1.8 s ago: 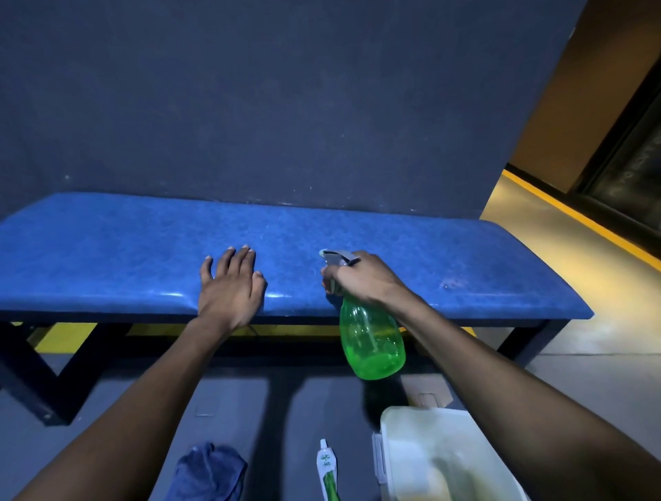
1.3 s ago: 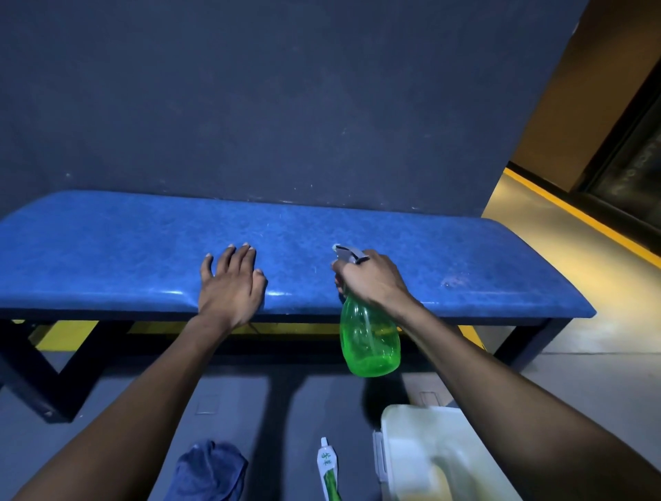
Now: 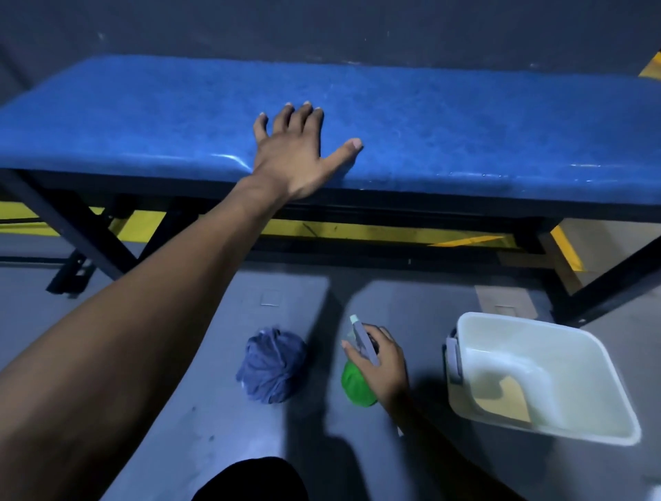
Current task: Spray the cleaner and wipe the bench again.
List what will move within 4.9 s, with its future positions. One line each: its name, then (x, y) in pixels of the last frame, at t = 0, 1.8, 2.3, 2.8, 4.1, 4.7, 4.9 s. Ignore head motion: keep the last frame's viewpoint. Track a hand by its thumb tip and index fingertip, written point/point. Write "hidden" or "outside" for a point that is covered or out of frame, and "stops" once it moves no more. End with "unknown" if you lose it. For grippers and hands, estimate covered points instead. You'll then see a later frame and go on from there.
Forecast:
green spray bottle: (359, 372) (374, 330) hidden hidden hidden hidden hidden
blue cloth: (272, 365) (460, 227) (439, 84) (324, 70) (334, 94) (370, 59) (314, 70)
left hand: (352, 143)/(316, 116) (351, 139)/(331, 112) (292, 118)/(284, 113) (281, 125)/(269, 111) (266, 127)/(258, 113) stops
right hand: (344, 346)/(355, 336) (531, 135)/(505, 148) (419, 103)/(433, 83) (303, 93)/(308, 76) (340, 114)/(335, 97) (358, 81)/(361, 75) (310, 91)/(313, 75)

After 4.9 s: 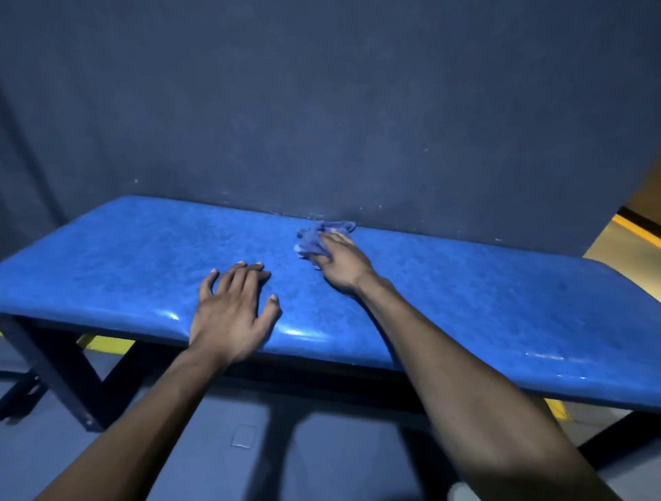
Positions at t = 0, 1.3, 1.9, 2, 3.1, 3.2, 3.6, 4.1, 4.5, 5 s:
blue cloth: (318, 239) (321, 285) (458, 281) (429, 266) (324, 254) (282, 258) (374, 268) (542, 300) (560, 320) (405, 268)
right hand: (312, 257)/(316, 240) (328, 316)/(323, 280) (444, 293)/(444, 278) (413, 275)/(418, 259) (302, 271)/(303, 253) (275, 279)/(274, 251) (386, 281)/(376, 250) (554, 317)/(552, 303) (540, 345)/(560, 319) (407, 288)/(400, 269)

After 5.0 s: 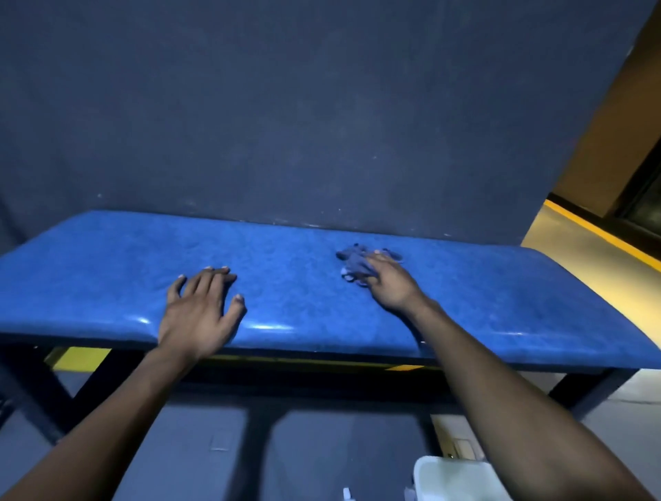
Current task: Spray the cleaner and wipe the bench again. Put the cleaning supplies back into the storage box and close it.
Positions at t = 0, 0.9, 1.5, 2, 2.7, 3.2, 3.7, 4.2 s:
blue cloth: (362, 263) (327, 298) (263, 338) outside outside stops
left hand: (236, 298)/(230, 281) (236, 297)/(229, 280) (236, 300)/(228, 284) (237, 296)/(230, 279) (259, 385)/(265, 367) outside outside outside
right hand: (363, 281)/(358, 265) (324, 328)/(318, 292) (280, 371)/(268, 344) outside/(241, 498) outside outside outside outside

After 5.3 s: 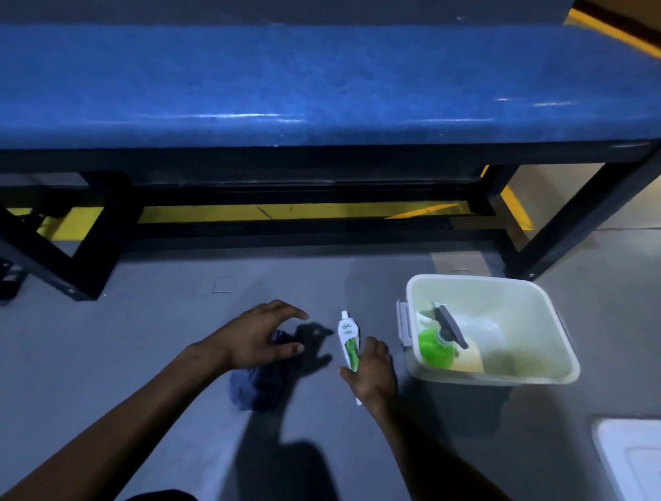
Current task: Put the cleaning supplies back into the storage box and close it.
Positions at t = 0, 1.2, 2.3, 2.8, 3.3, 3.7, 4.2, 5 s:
blue cloth: (258, 382) (267, 361) (504, 239) (529, 317) (520, 335) stops
white and green tube: (351, 349) (469, 347) (487, 350) (487, 350) hidden hidden hidden hidden
white box lid with grey handle: (634, 463) (634, 463) (634, 463) (634, 463) (634, 463) (634, 463) (634, 463) outside
white plastic storage box: (489, 330) (489, 330) (489, 330) (489, 330) (507, 330) (521, 330) stops
left hand: (300, 345)/(306, 314) (262, 395)/(266, 330) (438, 242)/(428, 207) (449, 273)/(445, 250) (469, 290)/(467, 269) (472, 307)/(469, 283) (482, 309)/(476, 285) (485, 318)/(479, 292)
right hand: (339, 372)/(363, 354) (469, 353)/(480, 352) (471, 257)/(476, 215) (502, 329)/(517, 310) (550, 298)/(551, 309) (579, 448)/(623, 447) (572, 453)/(588, 435) (620, 471)/(647, 469)

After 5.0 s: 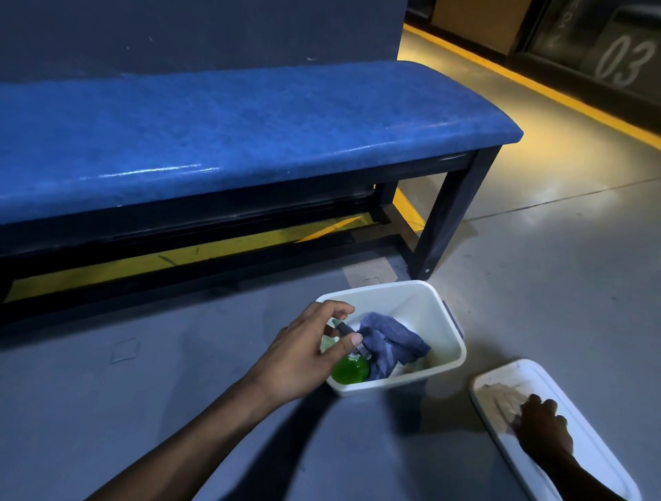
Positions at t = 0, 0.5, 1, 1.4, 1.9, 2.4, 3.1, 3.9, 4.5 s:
green spray bottle: (350, 364) (350, 364) (350, 364) (350, 364) hidden hidden (354, 358) (402, 355) (402, 355)
white box lid with grey handle: (553, 434) (579, 367) (411, 284) (434, 296) (423, 320) (421, 314) (424, 273) (435, 273) (432, 288)
white plastic storage box: (393, 337) (393, 337) (393, 337) (393, 337) (393, 337) (393, 337) (393, 337) (393, 350) (384, 360)
left hand: (357, 334)/(353, 309) (349, 327)/(346, 308) (333, 284)/(346, 284) (322, 284)/(349, 288) (320, 322)/(323, 322) (326, 316)/(330, 323) (355, 327)/(347, 303) (347, 317)/(347, 323) (308, 277)/(298, 285)
right hand: (520, 426)/(537, 418) (534, 340)/(555, 347) (394, 307)/(372, 281) (461, 278)/(449, 291) (441, 287)/(439, 297) (445, 295)/(441, 314) (462, 287)/(459, 289) (467, 284)/(463, 291) (469, 279)/(460, 294)

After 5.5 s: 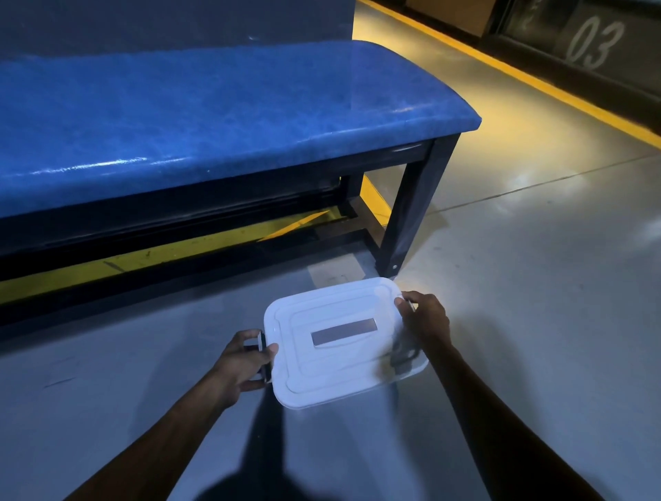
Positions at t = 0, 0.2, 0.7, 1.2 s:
left hand: (277, 348)/(264, 336) (276, 346)/(267, 343) (267, 345)/(273, 354) (269, 351)/(265, 355)
right hand: (400, 299)/(400, 299) (396, 298)/(406, 299) (418, 316)/(410, 321) (404, 319)/(408, 323)

